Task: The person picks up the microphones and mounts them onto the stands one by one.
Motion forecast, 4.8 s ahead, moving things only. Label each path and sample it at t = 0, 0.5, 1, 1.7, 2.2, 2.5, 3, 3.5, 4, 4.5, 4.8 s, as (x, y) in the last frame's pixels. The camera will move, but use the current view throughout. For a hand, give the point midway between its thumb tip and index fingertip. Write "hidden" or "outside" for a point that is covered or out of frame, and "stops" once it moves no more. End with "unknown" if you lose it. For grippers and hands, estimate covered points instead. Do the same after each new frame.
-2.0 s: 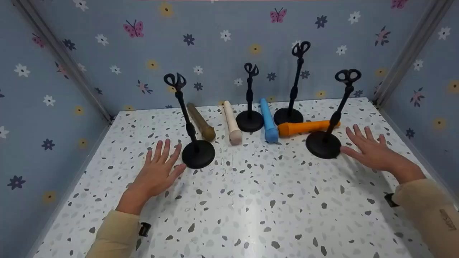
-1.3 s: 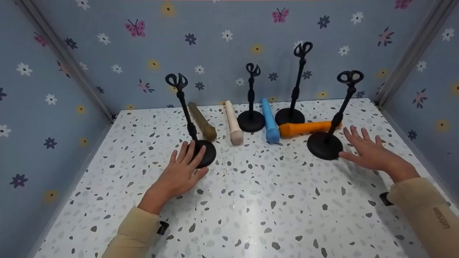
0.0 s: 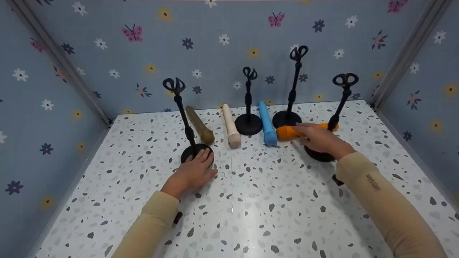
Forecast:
orange microphone: (301, 131) (303, 133) (301, 137) (295, 138) (299, 148) (301, 154) (301, 158) (304, 158) (308, 162) stops
right hand: (291, 132) (288, 131) (284, 138) (285, 141) (287, 150) (292, 150) (295, 151) (299, 151) (301, 155) stops

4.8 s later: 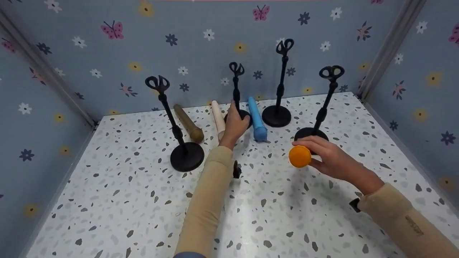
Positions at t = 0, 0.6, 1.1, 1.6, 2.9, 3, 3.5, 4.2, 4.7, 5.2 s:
orange microphone: (300, 156) (301, 157) (301, 158) (304, 149) (292, 129) (293, 123) (304, 90) (272, 87) (261, 89) (253, 90)
black microphone stand: (237, 100) (237, 101) (242, 106) (242, 118) (240, 142) stops
left hand: (234, 103) (233, 101) (238, 98) (241, 112) (238, 134) (239, 134) (244, 131) (243, 126) stops
right hand: (292, 151) (293, 151) (293, 153) (292, 151) (277, 135) (276, 127) (278, 92) (249, 88) (239, 95) (235, 93)

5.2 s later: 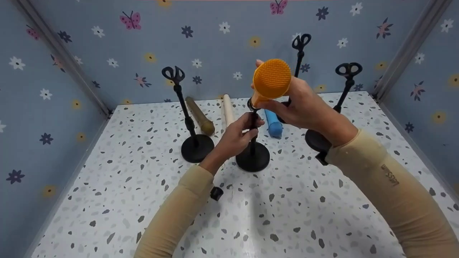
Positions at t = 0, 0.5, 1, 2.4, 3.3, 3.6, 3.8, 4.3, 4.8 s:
orange microphone: (269, 83) (262, 97) (264, 102) (271, 103) (265, 105) stops
right hand: (251, 85) (251, 96) (252, 99) (254, 98) (250, 100) stops

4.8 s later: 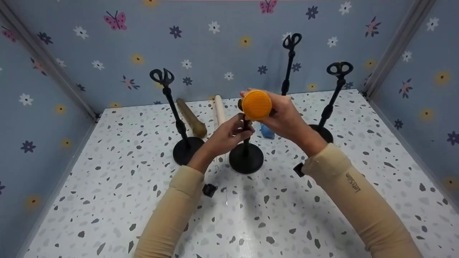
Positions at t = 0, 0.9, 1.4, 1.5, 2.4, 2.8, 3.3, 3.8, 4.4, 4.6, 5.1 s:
right hand: (242, 100) (238, 101) (239, 104) (239, 105) (239, 103) (251, 105) (259, 139) (243, 153) (241, 154) stops

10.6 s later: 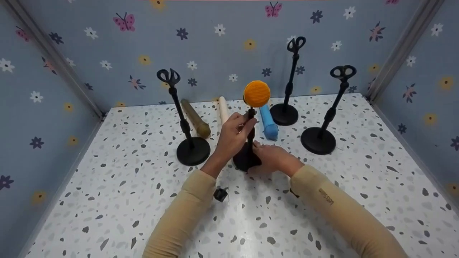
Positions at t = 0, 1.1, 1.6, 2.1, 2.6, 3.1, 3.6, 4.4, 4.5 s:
orange microphone: (256, 94) (259, 79) stops
left hand: (251, 119) (252, 106) stops
right hand: (245, 152) (244, 153) (244, 153) (244, 152) (247, 144) (246, 128) (242, 128) stops

